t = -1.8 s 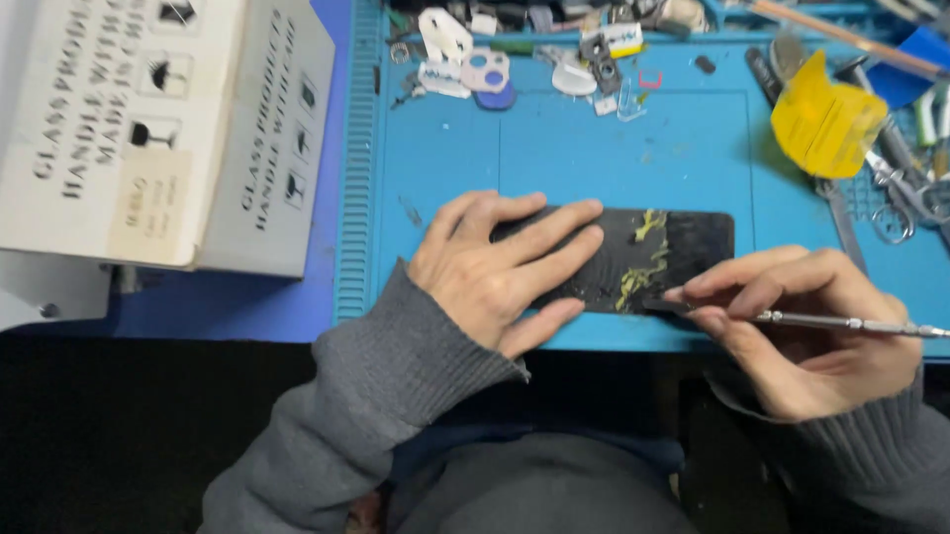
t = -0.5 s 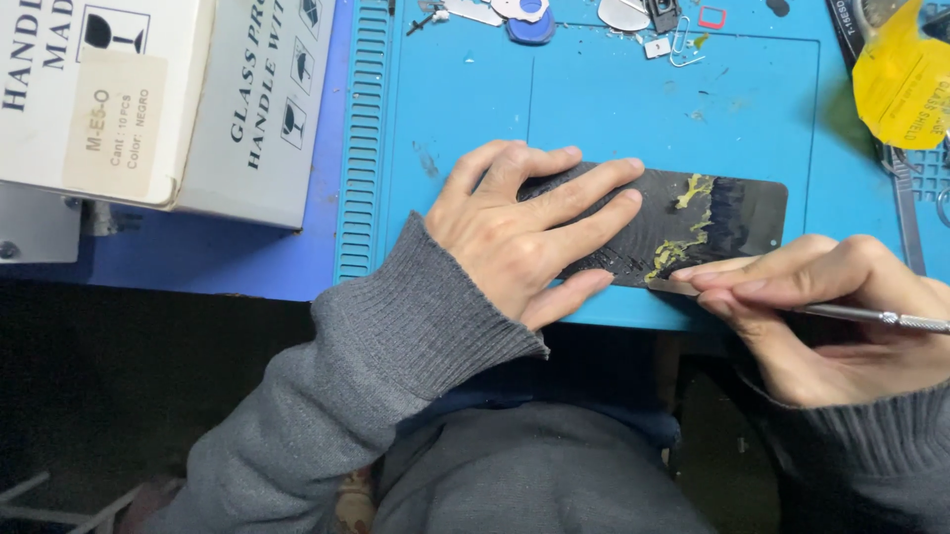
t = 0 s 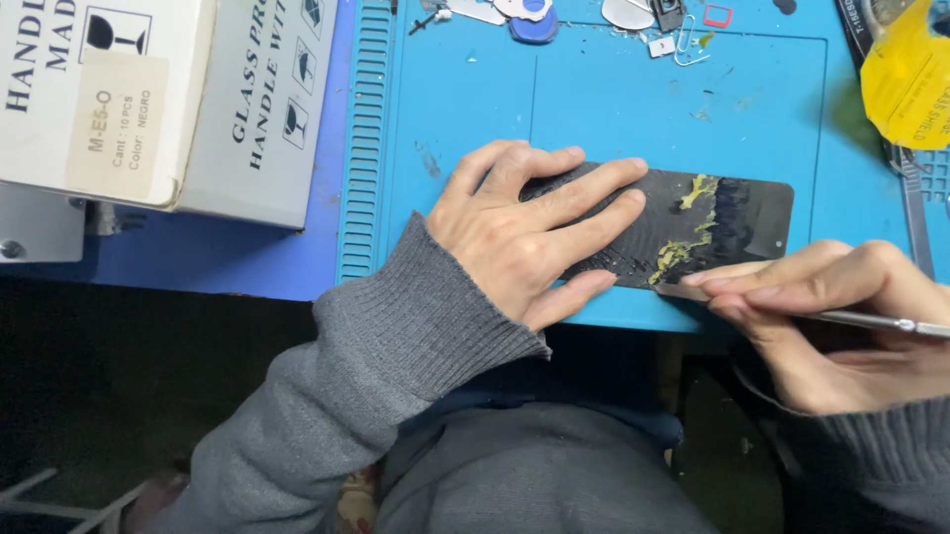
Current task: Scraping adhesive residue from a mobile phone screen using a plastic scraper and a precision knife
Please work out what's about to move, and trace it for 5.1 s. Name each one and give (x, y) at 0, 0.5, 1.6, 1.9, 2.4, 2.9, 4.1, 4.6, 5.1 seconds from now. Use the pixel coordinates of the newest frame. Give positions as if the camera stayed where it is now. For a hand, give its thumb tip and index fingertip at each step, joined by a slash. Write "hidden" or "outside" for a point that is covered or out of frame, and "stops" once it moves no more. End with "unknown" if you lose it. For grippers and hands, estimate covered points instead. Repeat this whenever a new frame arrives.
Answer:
metal precision knife with flat blade: (852, 317) (864, 315) (868, 312) (870, 309) (847, 315) (832, 318) (857, 314) (840, 319) (837, 315)
right hand: (721, 294)/(776, 312) (740, 291)/(795, 303) (736, 293)/(744, 301) (742, 297)/(752, 296) (704, 286)/(753, 306) (689, 291)/(737, 315) (730, 293)/(776, 299) (704, 296)/(750, 307) (693, 289)/(743, 308)

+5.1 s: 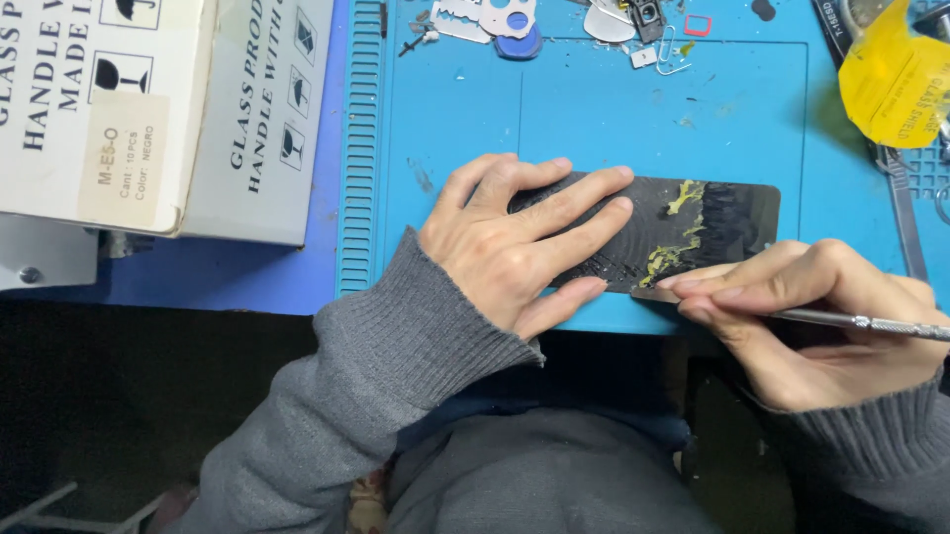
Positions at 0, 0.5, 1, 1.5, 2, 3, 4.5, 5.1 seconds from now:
metal precision knife with flat blade: (816, 316) (824, 314) (855, 300) (861, 300) (859, 299) (840, 303) (841, 303) (863, 300)
right hand: (678, 294)/(727, 312) (709, 306)/(733, 279) (722, 276)/(781, 301) (735, 277)/(778, 284) (728, 278)/(784, 290) (709, 283)/(744, 283) (710, 277)/(754, 293) (728, 273)/(788, 297)

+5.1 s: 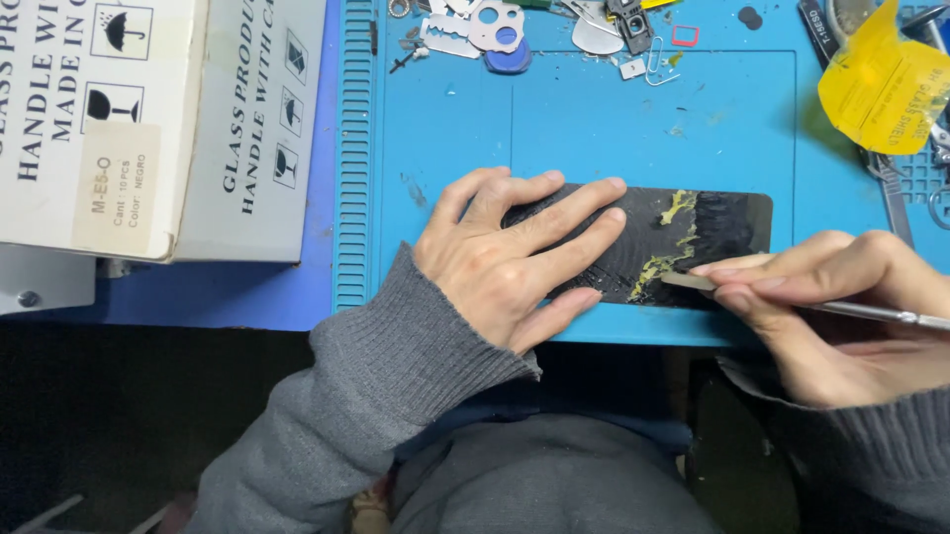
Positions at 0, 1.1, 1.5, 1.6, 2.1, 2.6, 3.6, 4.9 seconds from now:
metal precision knife with flat blade: (858, 310) (855, 309) (890, 294) (869, 293) (867, 295) (885, 300) (864, 311) (869, 300)
right hand: (723, 283)/(783, 308) (718, 279)/(778, 306) (746, 268)/(810, 289) (728, 276)/(791, 293) (728, 271)/(796, 294) (742, 273)/(807, 295) (730, 283)/(794, 307) (729, 274)/(790, 300)

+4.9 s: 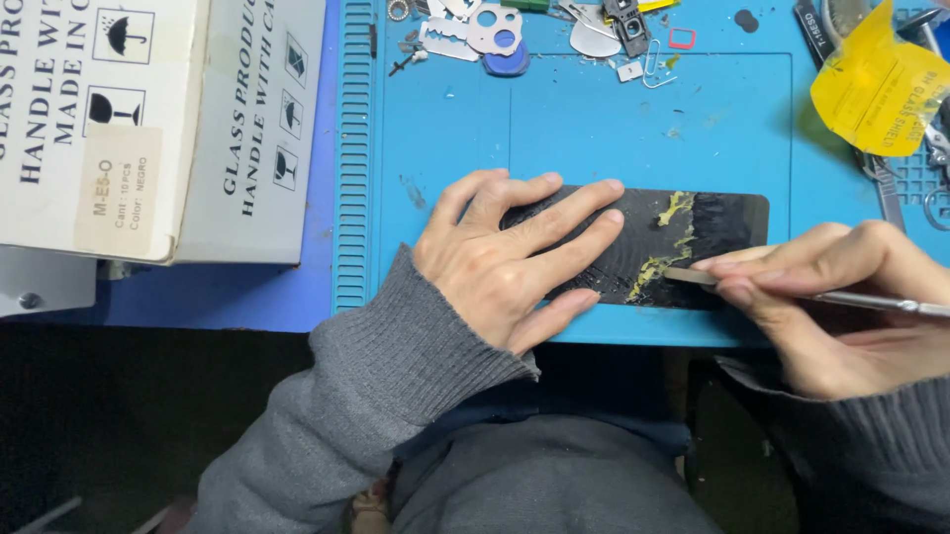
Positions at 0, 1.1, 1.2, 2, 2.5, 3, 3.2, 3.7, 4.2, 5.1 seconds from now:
metal precision knife with flat blade: (859, 300) (868, 292) (848, 289) (837, 298) (839, 297) (843, 298) (853, 296) (860, 298) (852, 298) (836, 299)
right hand: (722, 274)/(782, 300) (724, 269)/(771, 300) (703, 273)/(757, 295) (703, 278)/(754, 288) (706, 274)/(753, 294) (708, 273)/(757, 287) (716, 269)/(779, 297) (722, 266)/(787, 295) (716, 270)/(778, 299) (712, 281)/(738, 293)

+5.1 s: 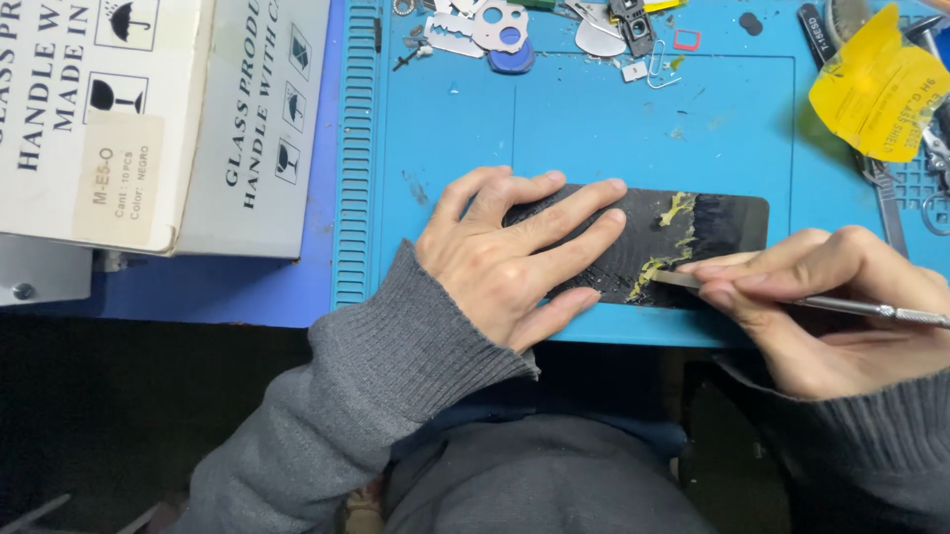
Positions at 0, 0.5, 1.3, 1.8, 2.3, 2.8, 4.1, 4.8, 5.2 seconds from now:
metal precision knife with flat blade: (840, 304) (839, 308) (842, 309) (869, 296) (862, 298) (857, 302) (848, 303) (851, 309) (834, 312)
right hand: (716, 284)/(742, 297) (716, 287)/(748, 287) (719, 285)/(752, 290) (744, 269)/(819, 263) (740, 288)/(796, 291) (733, 282)/(794, 294) (719, 277)/(779, 303) (729, 284)/(778, 294) (700, 283)/(751, 306)

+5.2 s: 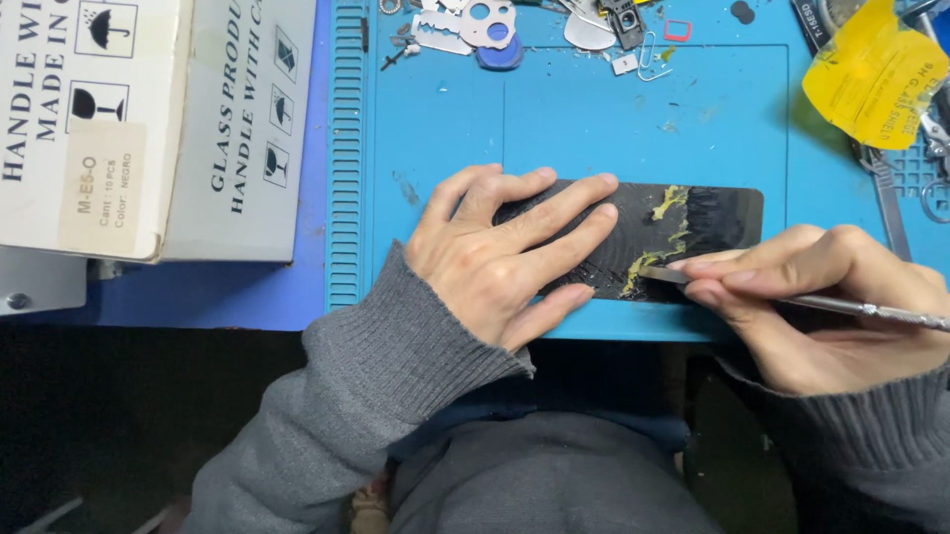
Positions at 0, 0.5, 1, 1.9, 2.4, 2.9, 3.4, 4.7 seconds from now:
metal precision knife with flat blade: (827, 304) (926, 282) (862, 285) (869, 292) (892, 249) (868, 273) (861, 286) (853, 288)
left hand: (592, 280)/(610, 208) (591, 279)/(611, 209) (590, 294)/(609, 206) (636, 290)/(641, 209) (660, 284)/(636, 182) (627, 293)/(626, 185) (625, 293)/(621, 192) (619, 291)/(626, 191)
right hand: (692, 278)/(743, 299) (798, 241)/(848, 252) (733, 257)/(760, 274) (730, 257)/(768, 273) (760, 230)/(806, 240) (728, 257)/(793, 271) (729, 262)/(792, 283) (722, 267)/(781, 287)

